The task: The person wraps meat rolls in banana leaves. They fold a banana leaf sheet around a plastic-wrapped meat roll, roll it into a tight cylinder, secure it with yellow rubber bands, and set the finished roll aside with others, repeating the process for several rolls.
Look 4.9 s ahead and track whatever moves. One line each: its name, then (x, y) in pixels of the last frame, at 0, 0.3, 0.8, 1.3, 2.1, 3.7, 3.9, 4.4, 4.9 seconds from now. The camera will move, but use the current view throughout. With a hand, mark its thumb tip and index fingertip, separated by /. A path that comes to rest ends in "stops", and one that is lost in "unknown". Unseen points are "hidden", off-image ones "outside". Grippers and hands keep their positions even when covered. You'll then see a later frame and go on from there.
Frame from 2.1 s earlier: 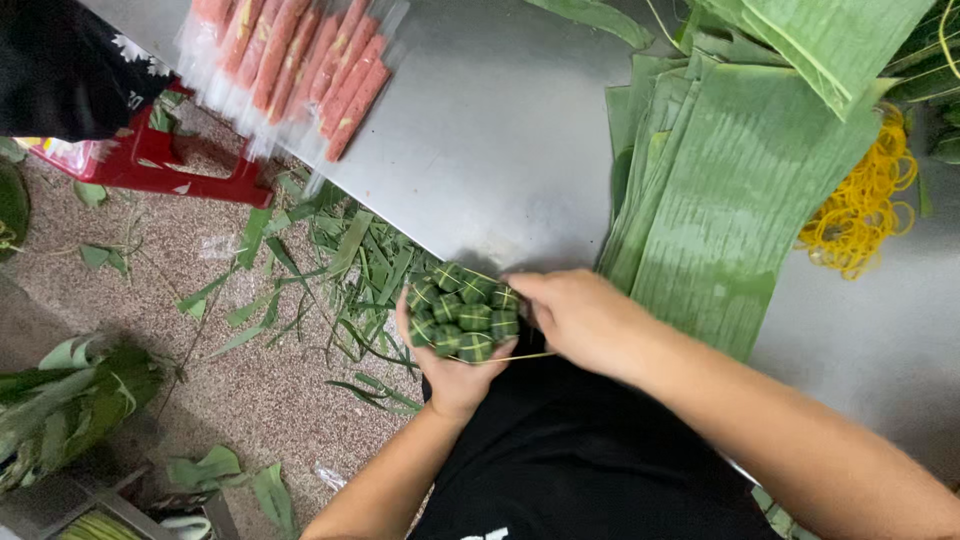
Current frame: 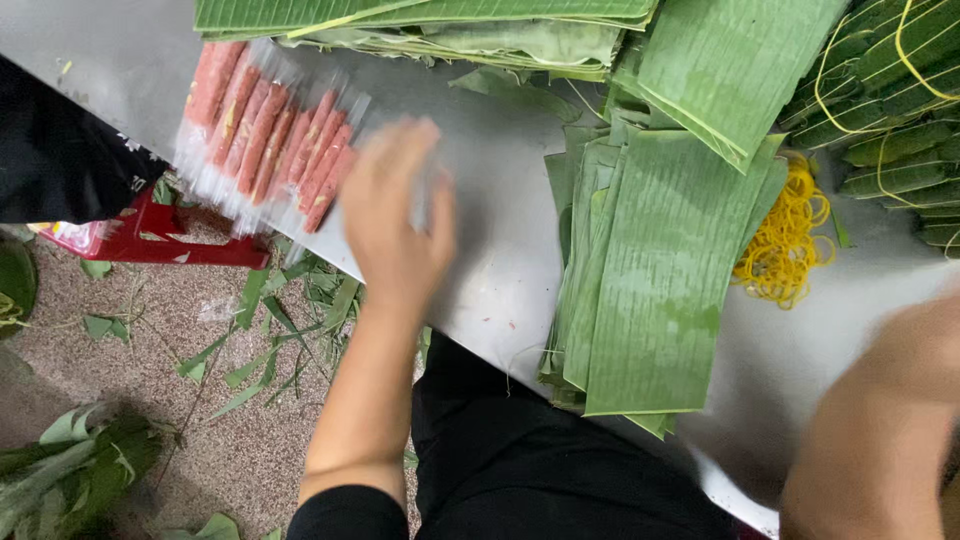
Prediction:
banana leaf wrapper: hidden hidden (726, 73) (623, 141) (470, 193) (496, 231) (520, 214) (674, 276) (569, 212)
left hand: (445, 176)/(435, 131) (384, 43)/(373, 21) (466, 197)/(423, 108) (461, 182)/(488, 158) (487, 266)/(481, 231) (502, 253)/(484, 228) (534, 284)/(534, 254) (586, 353)/(572, 330) (552, 280)/(553, 250)
right hand: (804, 259)/(871, 241) (686, 229)/(695, 211) (736, 52)/outside (704, 204)/(664, 189) (594, 327)/(594, 270) (468, 531)/(435, 464) (548, 277)/(623, 167) (714, 285)/(711, 243) (656, 316)/(689, 259)

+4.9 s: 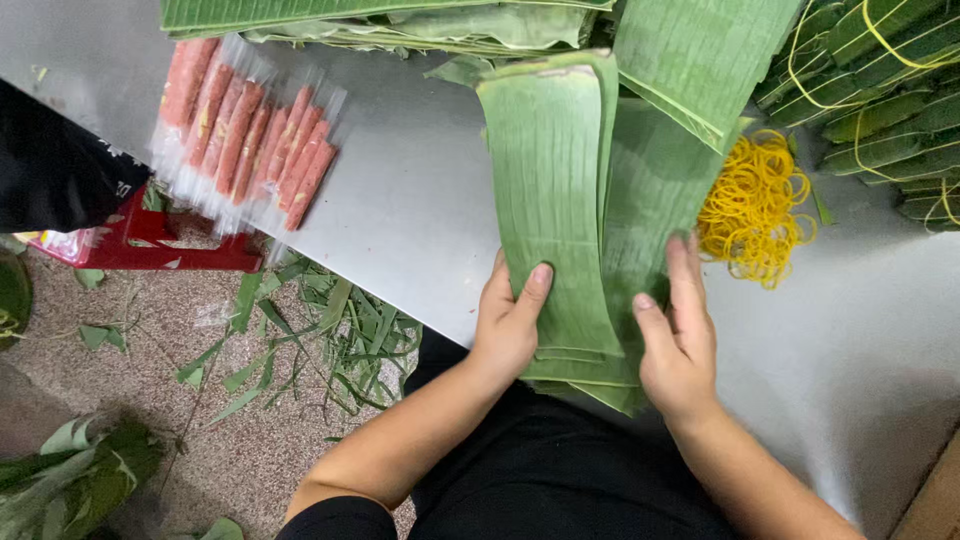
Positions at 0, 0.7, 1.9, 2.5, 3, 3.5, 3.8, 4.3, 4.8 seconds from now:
banana leaf wrapper: (555, 202) (588, 321) (647, 207) (584, 264) (580, 276) (581, 273) (587, 257) (586, 237) (577, 304)
plastic-wrapped meat roll: (309, 186) (309, 186) (309, 186) (365, 174) (569, 313) (572, 307) (581, 280) hidden hidden
stack of cut banana leaves: (638, 247) (577, 232) stops
left hand: (539, 270)/(540, 241) (569, 368)/(526, 349) (347, 191)/(332, 169) (375, 195)/(361, 191) (523, 305)/(535, 318) (550, 358)/(550, 318) (558, 309)/(570, 285) (561, 301)/(566, 278) (549, 397)/(566, 364)
right hand: (644, 303)/(676, 245) (622, 326)/(593, 279) (639, 294)/(619, 262) (550, 351)/(547, 307) (622, 319)/(620, 338) (595, 362)/(595, 320) (596, 315)/(594, 299) (606, 286)/(592, 255) (598, 376)/(588, 328)

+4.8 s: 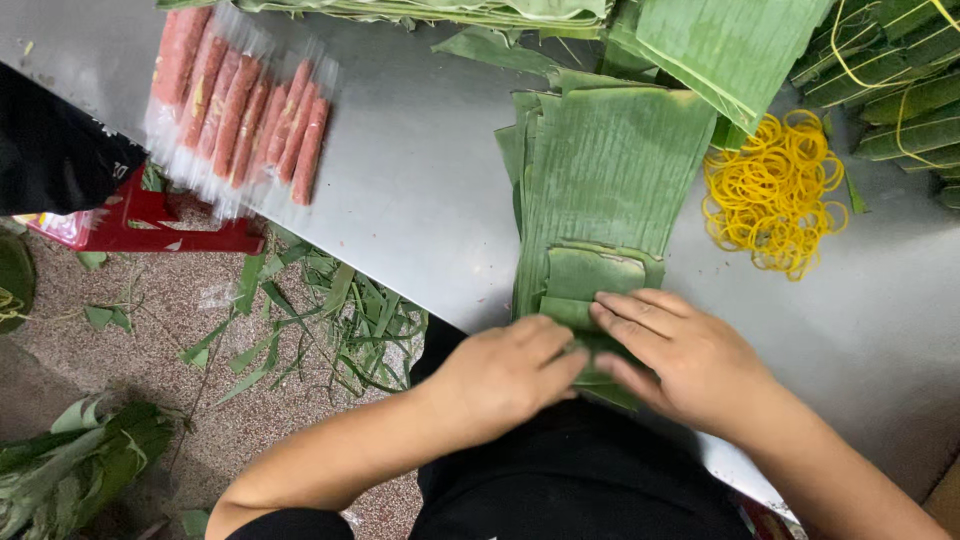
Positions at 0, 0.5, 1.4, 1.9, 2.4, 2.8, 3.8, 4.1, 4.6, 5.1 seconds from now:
banana leaf wrapper: (588, 293) (586, 283) (597, 234) (605, 184) (577, 201) (549, 270) (601, 359) (580, 375) (612, 355) (624, 381)
left hand: (558, 387)/(576, 354) (574, 290)/(572, 262) (584, 255)/(581, 221) (590, 204)/(593, 147) (601, 239)/(589, 171) (585, 281)/(577, 235) (593, 367)/(620, 277) (559, 326)/(636, 338) (588, 409)/(626, 285) (611, 432)/(634, 303)
right hand: (608, 366)/(599, 317) (598, 334)/(596, 298) (602, 259)/(612, 224) (634, 209)/(627, 171) (625, 236)/(638, 162) (586, 295)/(590, 236) (588, 382)/(582, 338) (578, 345)/(584, 326) (624, 304)/(604, 298) (634, 324)/(623, 321)

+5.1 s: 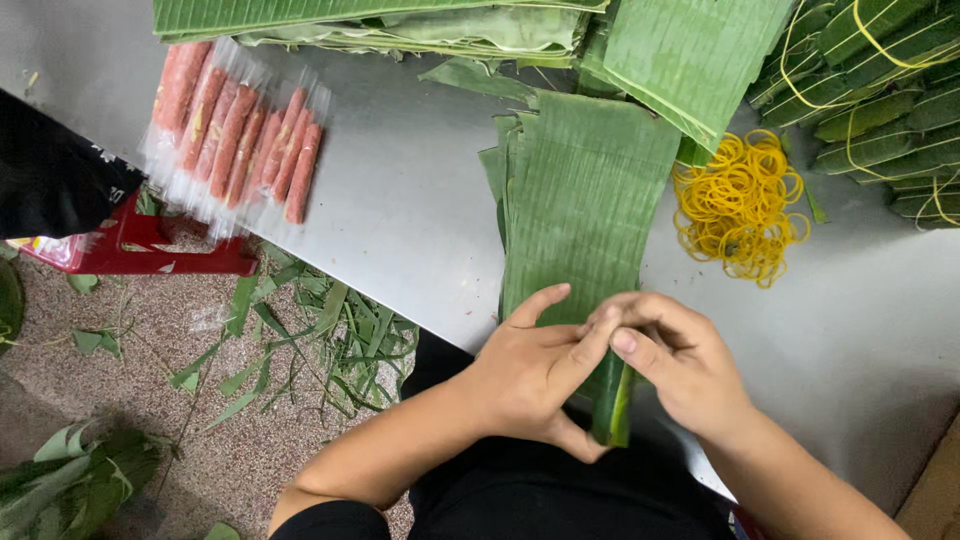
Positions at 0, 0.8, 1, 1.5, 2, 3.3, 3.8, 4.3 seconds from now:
banana leaf wrapper: (612, 390) (577, 318) (550, 308) (547, 300) (488, 241) (476, 301) (440, 223) (423, 231)
yellow rubber band: hidden (642, 265) (594, 300) (548, 317) (544, 307) (469, 301) (444, 225) hidden
left hand: (601, 442)/(617, 313) (593, 401)/(580, 257) (537, 382)/(580, 256) (560, 365)/(532, 229) (512, 292)/(492, 198) (499, 370)/(479, 228) (481, 287)/(454, 222) (471, 266)/(447, 183)
right hand: (620, 335)/(609, 332) (666, 276)/(668, 259) (613, 291)/(607, 294) (581, 385)/(587, 385) (659, 417)/(622, 416) (568, 234)/(560, 241) unknown

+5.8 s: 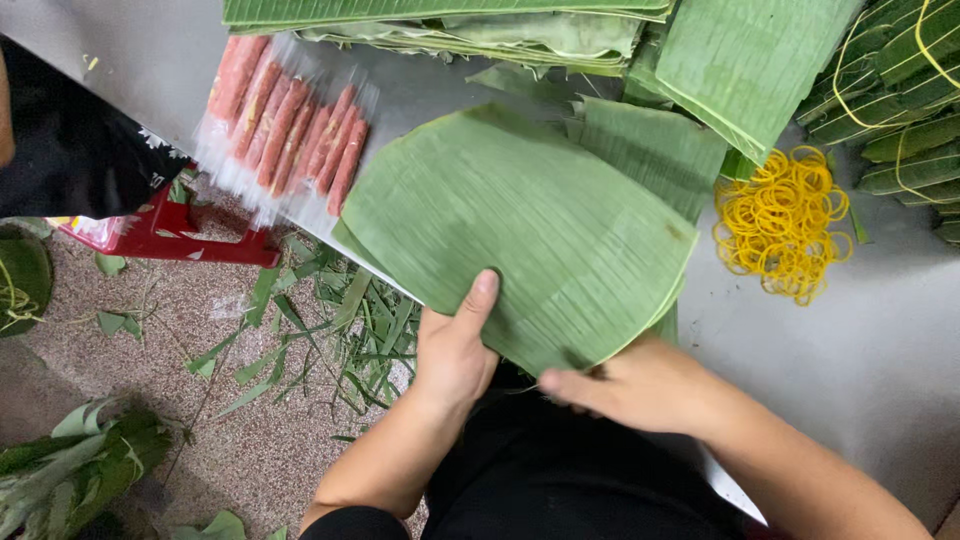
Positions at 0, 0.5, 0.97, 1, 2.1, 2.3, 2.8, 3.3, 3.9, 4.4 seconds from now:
banana leaf sheet: (518, 233) (555, 216) (600, 215) (596, 216) (757, 192) (753, 200) (766, 220) (717, 256) (607, 292) (609, 325)
small banana leaf scrap: hidden hidden hidden hidden (503, 257) (496, 266) (486, 389) (266, 372) hidden hidden
left hand: (485, 287)/(484, 248) (487, 285)/(489, 236) (510, 297)/(522, 261) (514, 297)/(526, 261) (554, 317)/(542, 287) (552, 316)/(543, 286) (494, 389)/(491, 358) (305, 374)/(264, 368) (586, 347)/(603, 309) (512, 333)/(562, 311)
right hand: (553, 374)/(555, 366) (650, 316)/(649, 261) (677, 280)/(671, 252) (678, 279)/(671, 251) (749, 266)/(762, 237) (750, 267)/(761, 232) (841, 206)/(845, 172) (726, 243)/(739, 215) (652, 323)/(635, 267) (678, 253)/(680, 237)

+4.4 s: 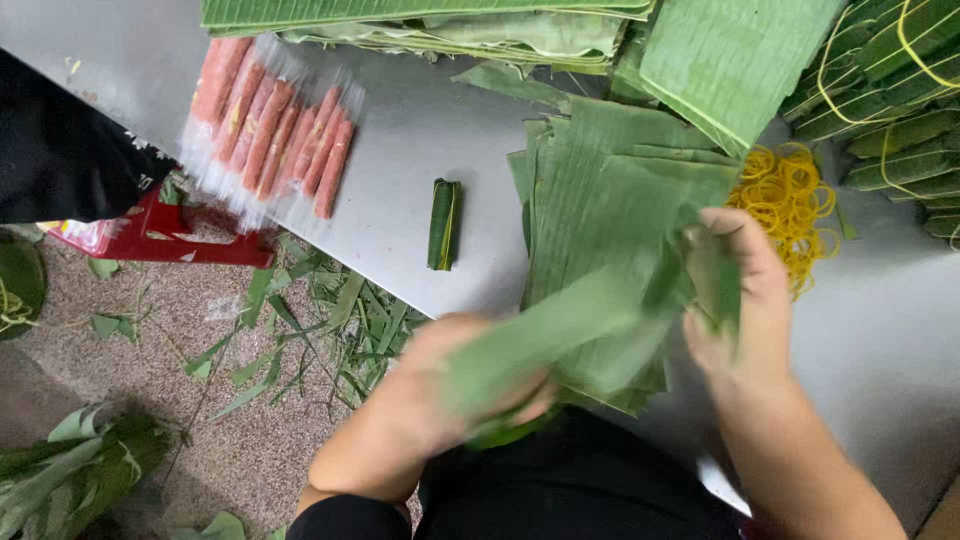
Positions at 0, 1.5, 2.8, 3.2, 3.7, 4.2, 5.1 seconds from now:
plastic-wrapped meat roll: (333, 168) (333, 168) (489, 293) (582, 295) (596, 294) (601, 320) (594, 300)
pile of plastic-wrapped meat rolls: (264, 126) (264, 126) (264, 126) (264, 126) (346, 176) (361, 197) (361, 197)
banana leaf sheet: (600, 322) (617, 333) (596, 290) (599, 287) (599, 287) (599, 287) (590, 278)
left hand: (502, 332)/(553, 309) (572, 351)/(566, 337) (502, 313)/(493, 248) (261, 82)/(152, 25) (336, 122)/(284, 86) (560, 319)/(573, 308) (578, 324)/(587, 300)
right hand: (669, 250)/(671, 233) (666, 303)/(653, 293) (573, 363)/(576, 303) (624, 331)/(614, 320) (634, 325)/(622, 318) (648, 348)/(644, 342) (607, 329)/(607, 305)

